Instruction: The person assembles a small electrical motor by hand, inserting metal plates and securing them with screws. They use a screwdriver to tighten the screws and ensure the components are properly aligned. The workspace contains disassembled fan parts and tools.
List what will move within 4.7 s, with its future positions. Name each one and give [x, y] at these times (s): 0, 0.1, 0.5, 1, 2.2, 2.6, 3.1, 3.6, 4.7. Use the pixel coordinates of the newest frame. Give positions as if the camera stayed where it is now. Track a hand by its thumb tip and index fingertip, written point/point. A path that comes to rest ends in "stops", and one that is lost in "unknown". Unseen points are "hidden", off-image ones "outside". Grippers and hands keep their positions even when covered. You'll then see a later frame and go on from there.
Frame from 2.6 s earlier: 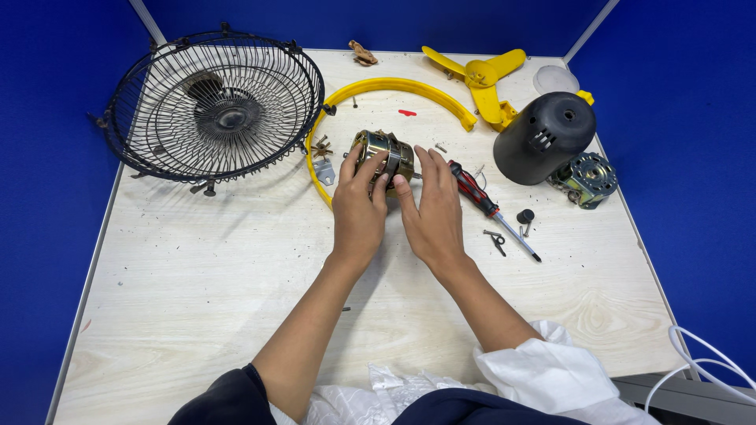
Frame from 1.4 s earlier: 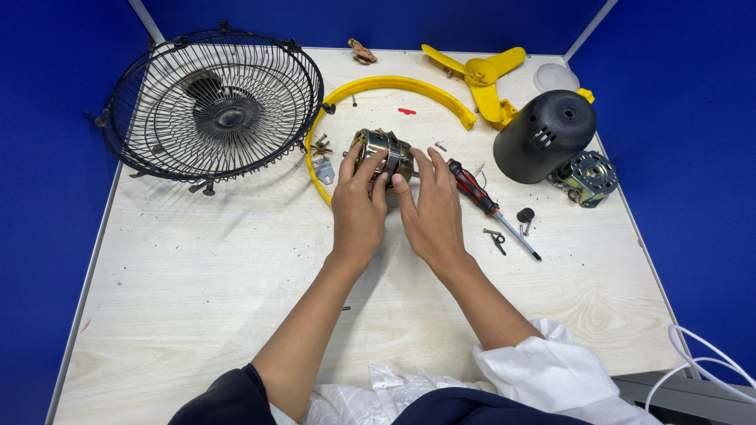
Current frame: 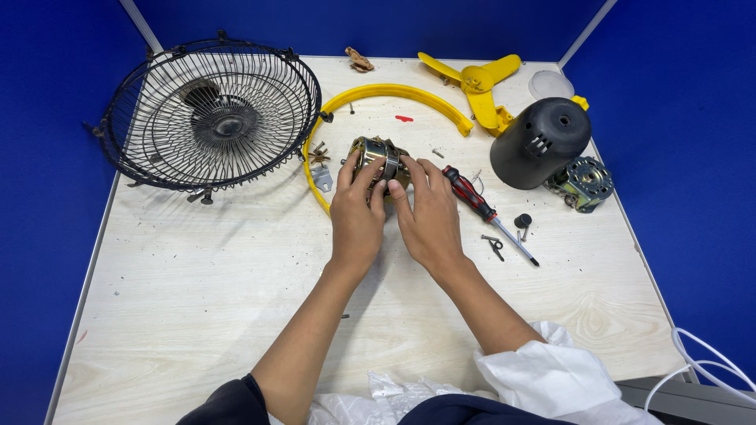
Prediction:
left hand: [380, 183]/[381, 159] [380, 184]/[381, 160] [380, 183]/[380, 158] [380, 184]/[381, 160] [380, 183]/[381, 160] [379, 183]/[380, 160] [379, 185]/[380, 160] [380, 185]/[380, 162] [396, 198]/[357, 153]
right hand: [390, 183]/[404, 158] [396, 179]/[412, 157] [392, 184]/[403, 162] [397, 182]/[409, 161] [396, 184]/[407, 163] [392, 188]/[404, 162] [410, 178]/[414, 161] [404, 184]/[403, 166] [411, 176]/[411, 165]

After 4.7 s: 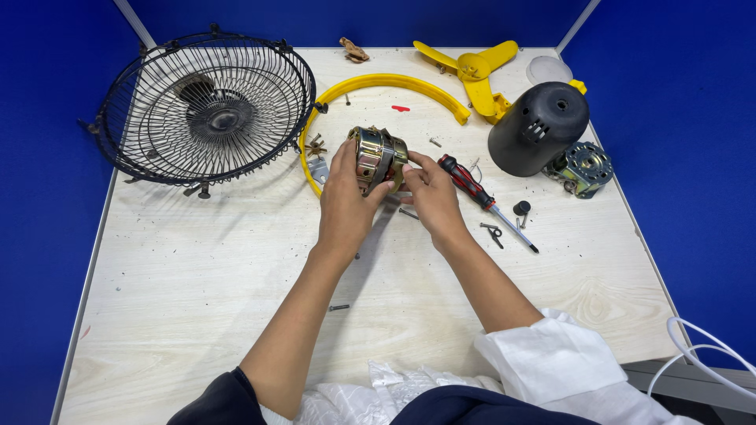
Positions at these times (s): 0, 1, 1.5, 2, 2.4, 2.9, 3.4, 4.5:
brass-coloured electric motor: [378, 159] [377, 159] [377, 170] [377, 176] [377, 175] [379, 173] [375, 169] [404, 172]
short silver screw: hidden [455, 196] [445, 203] [448, 171] hidden hidden hidden [445, 211]
long silver screw: [409, 214] [409, 214] [409, 214] [409, 214] [409, 214] [412, 214] [444, 199] hidden
left hand: [390, 190]/[350, 144] [369, 140]/[337, 147] [378, 162]/[349, 155] [381, 175]/[350, 145] [382, 168]/[347, 143] [383, 167]/[350, 141] [378, 165]/[347, 135] [366, 157]/[420, 198]
right hand: [405, 167]/[405, 155] [466, 215]/[470, 200] [444, 204]/[446, 199] [446, 176]/[443, 163] [442, 198]/[441, 191] [408, 220]/[411, 209] [442, 204]/[448, 189] [435, 127]/[429, 136]

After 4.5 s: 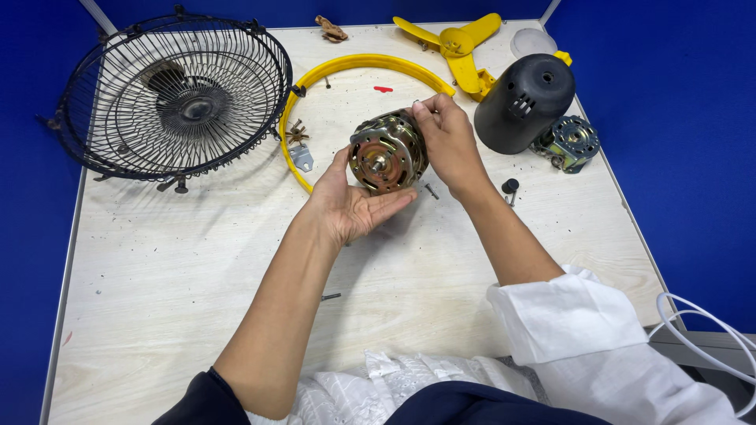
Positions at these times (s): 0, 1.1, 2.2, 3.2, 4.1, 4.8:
brass-coloured electric motor: [387, 152] [379, 171] [374, 168] stops
left hand: [348, 138]/[405, 179] [397, 175]/[378, 185] [388, 168]/[371, 181] stops
right hand: [417, 104]/[412, 113] [411, 132]/[403, 140] [390, 150]/[394, 140] [386, 153]/[390, 148] [387, 146]/[412, 127] [379, 142]/[402, 137]

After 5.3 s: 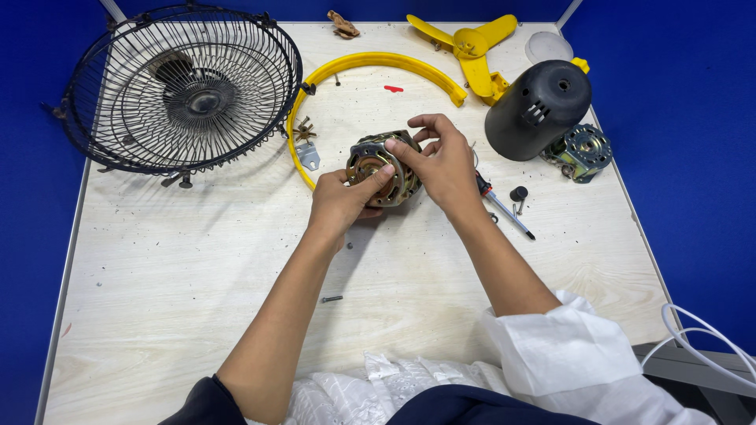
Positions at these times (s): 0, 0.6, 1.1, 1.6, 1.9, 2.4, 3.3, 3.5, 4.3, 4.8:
long silver screw: [390, 144] [392, 147] [392, 143] [392, 143] hidden hidden [373, 135] stops
left hand: [391, 168]/[379, 184] [391, 168]/[381, 185] [393, 170]/[380, 186] [393, 170]/[381, 185] [395, 172]/[380, 185] [392, 171]/[379, 187] [365, 142]/[341, 122] [372, 141]/[364, 130] [375, 137]/[373, 135] [373, 135]/[368, 138]
right hand: [389, 149]/[411, 132] [392, 150]/[391, 140] [393, 147]/[398, 141] [393, 146]/[403, 142] [392, 148]/[414, 138] [390, 147]/[407, 143] [354, 194]/[415, 132] stops

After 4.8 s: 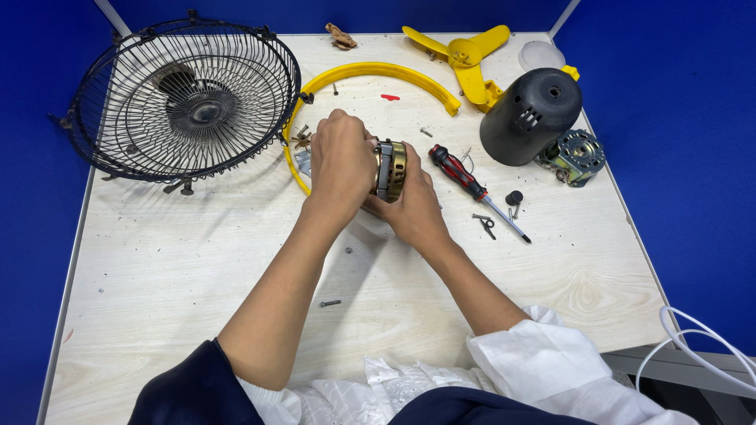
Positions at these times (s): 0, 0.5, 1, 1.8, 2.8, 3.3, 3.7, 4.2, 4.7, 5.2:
brass-coloured electric motor: [380, 170] [378, 170] [364, 161] [356, 168] [358, 168] [357, 166] [364, 163] [368, 159] [367, 172] [375, 178]
long silver screw: [369, 139] [368, 139] [353, 136] [340, 145] [340, 143] hidden hidden hidden hidden hidden
left hand: [369, 141]/[364, 144] [376, 144]/[373, 139] [347, 138]/[346, 140] [335, 148]/[330, 146] [338, 142]/[333, 153] [371, 164]/[345, 157] [384, 171]/[347, 146] [391, 174]/[356, 142] [390, 186]/[350, 154] [395, 178]/[360, 146]
right hand: [357, 200]/[407, 141] [351, 202]/[405, 143] [343, 199]/[392, 130] [336, 207]/[382, 134] [341, 204]/[382, 134] [362, 202]/[381, 132] [367, 224]/[399, 160] [476, 222]/[484, 212] [478, 246]/[481, 242] [464, 243]/[472, 238]

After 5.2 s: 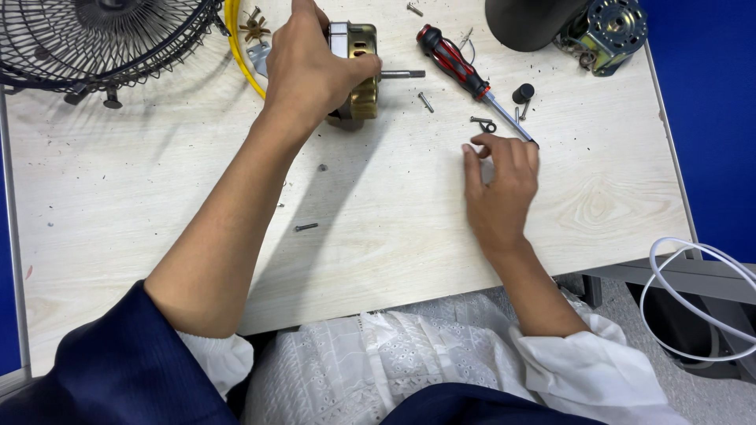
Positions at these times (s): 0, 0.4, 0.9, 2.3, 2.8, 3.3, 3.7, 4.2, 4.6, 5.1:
brass-coloured electric motor: [351, 68] [357, 70] [360, 74] [356, 67] [355, 64] [355, 65] [357, 67] [356, 75] [356, 80] [362, 113]
small silver nut: [323, 168] [323, 168] [311, 168] [389, 14] [365, 25] [357, 25] hidden hidden hidden hidden
left hand: [375, 67]/[328, 25] [386, 71]/[333, 34] [390, 77]/[336, 38] [387, 73]/[335, 43] [386, 71]/[332, 37] [386, 73]/[332, 37] [385, 74]/[332, 40] [386, 87]/[333, 50] [385, 91]/[335, 50] [397, 132]/[341, 87]
right hand: [460, 146]/[469, 140] [330, 168]/[329, 158] [317, 178]/[316, 169] [396, 15]/[392, 11] [373, 33]/[372, 21] [366, 34]/[366, 22] [380, 15]/[374, 11] [386, 21]/[384, 15] [354, 20]/[351, 13] [286, 95]/[272, 88]

